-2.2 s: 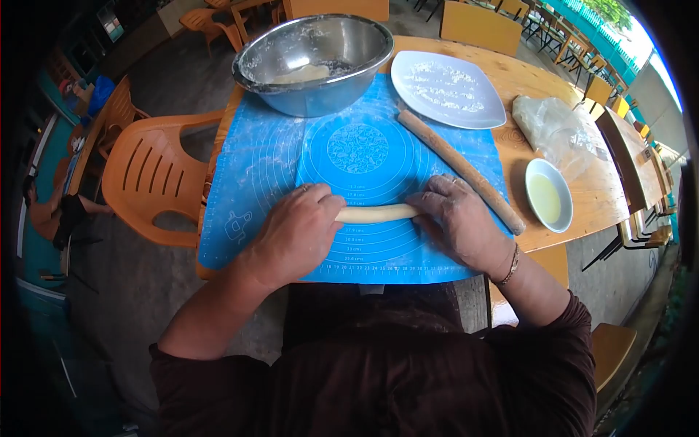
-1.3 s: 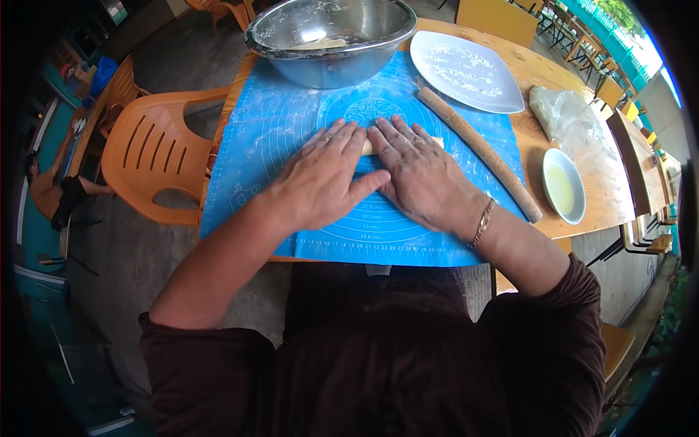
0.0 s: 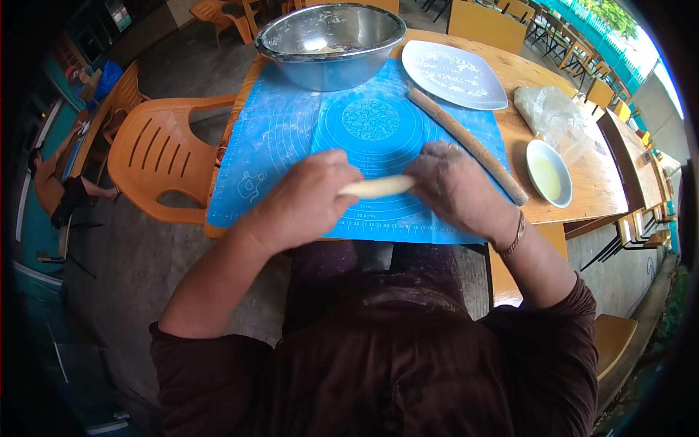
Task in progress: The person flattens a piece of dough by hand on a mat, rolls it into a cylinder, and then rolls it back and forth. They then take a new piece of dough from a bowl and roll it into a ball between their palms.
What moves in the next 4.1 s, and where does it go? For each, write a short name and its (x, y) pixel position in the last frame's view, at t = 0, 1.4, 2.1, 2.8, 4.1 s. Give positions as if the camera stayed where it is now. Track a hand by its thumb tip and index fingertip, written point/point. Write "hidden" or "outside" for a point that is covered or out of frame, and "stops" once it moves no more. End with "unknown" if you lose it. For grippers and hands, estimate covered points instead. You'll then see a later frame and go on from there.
long dough roll: (379, 187) hidden (385, 201) hidden (374, 126)
left hand: (352, 201)/(358, 185) (400, 139)/(376, 118) (349, 212)/(348, 199) (383, 95)/(369, 103) (335, 131)/(337, 119)
right hand: (420, 188)/(413, 174) (381, 160)/(380, 127) (427, 207)/(422, 188) (366, 116)/(370, 102) (416, 123)/(403, 112)

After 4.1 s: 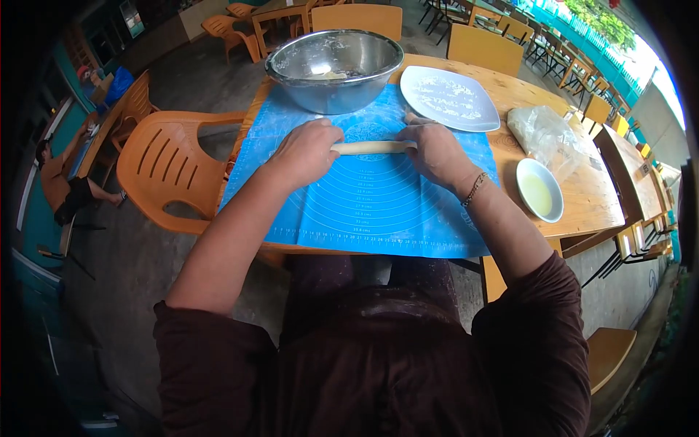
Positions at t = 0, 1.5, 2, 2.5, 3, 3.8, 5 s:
long dough roll: (371, 147) (383, 220) (376, 163) (382, 179) (382, 203) (462, 106) (458, 111)
left hand: (335, 151)/(337, 141) (352, 229)/(356, 207) (346, 167)/(343, 158) (387, 207)/(372, 166) (344, 217)/(344, 199) (435, 106)/(430, 98) (429, 111)/(430, 109)
right hand: (410, 145)/(399, 135) (423, 235)/(411, 205) (419, 171)/(405, 154) (388, 202)/(395, 163) (421, 214)/(419, 188) (493, 117)/(491, 112) (484, 114)/(477, 114)

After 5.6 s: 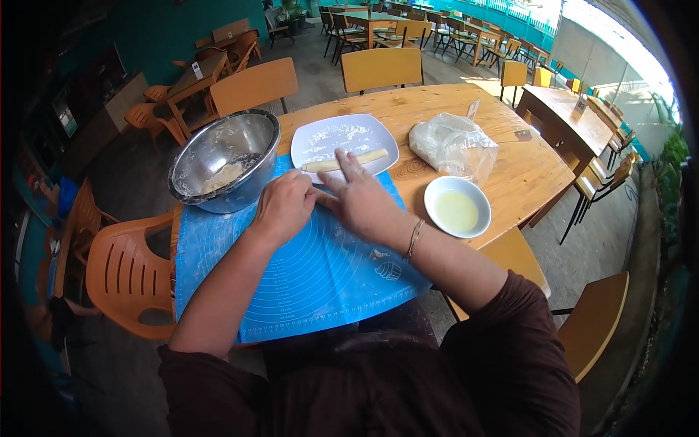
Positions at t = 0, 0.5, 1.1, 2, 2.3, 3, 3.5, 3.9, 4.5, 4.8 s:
left hand: (315, 188)/(306, 191) (249, 209)/(242, 213) (229, 199)/(228, 213) (207, 204)/(200, 190) (213, 206)/(204, 190) (209, 202)/(204, 195) (210, 202)/(205, 197) (214, 203)/(210, 200) (208, 193)/(208, 200) (204, 186)/(167, 181)
right hand: (330, 201)/(321, 169) (298, 269)/(305, 231) (313, 230)/(302, 214) (253, 196)/(256, 167) (261, 204)/(265, 179) (245, 197)/(250, 193) (243, 189)/(249, 183) (257, 198)/(257, 184) (242, 182)/(240, 179) (247, 179)/(245, 172)

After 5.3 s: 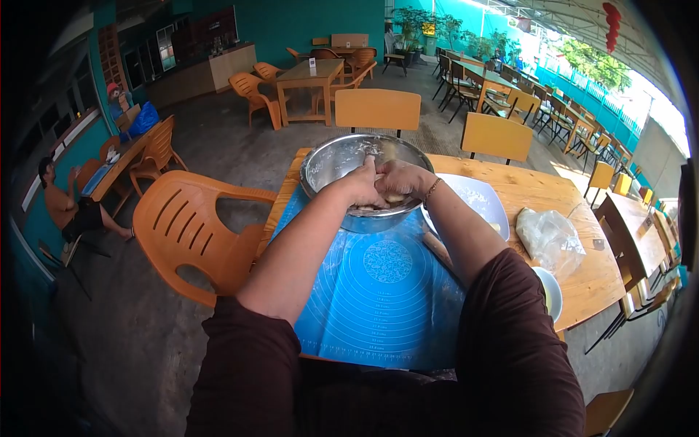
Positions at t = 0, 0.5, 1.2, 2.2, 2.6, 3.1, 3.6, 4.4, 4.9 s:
large dough lump: (369, 204) hidden hidden (353, 190) stops
small dough ball: (394, 197) (392, 171) (490, 215) (397, 283) hidden hidden hidden hidden hidden
left hand: (385, 207)/(370, 155) (380, 194)/(374, 187) (394, 153)/(400, 162) (389, 234)/(418, 266) (392, 255)/(419, 230) (390, 262)/(420, 238) (414, 282)/(436, 259) (390, 266)/(431, 242) (401, 274)/(424, 240)
right hand: (373, 193)/(368, 188) (387, 177)/(393, 175) (478, 178)/(466, 174) (467, 242)/(436, 236) (411, 300)/(416, 244) (409, 296)/(421, 237) (421, 265)/(429, 228) (415, 266)/(441, 210) (402, 259)/(443, 209)

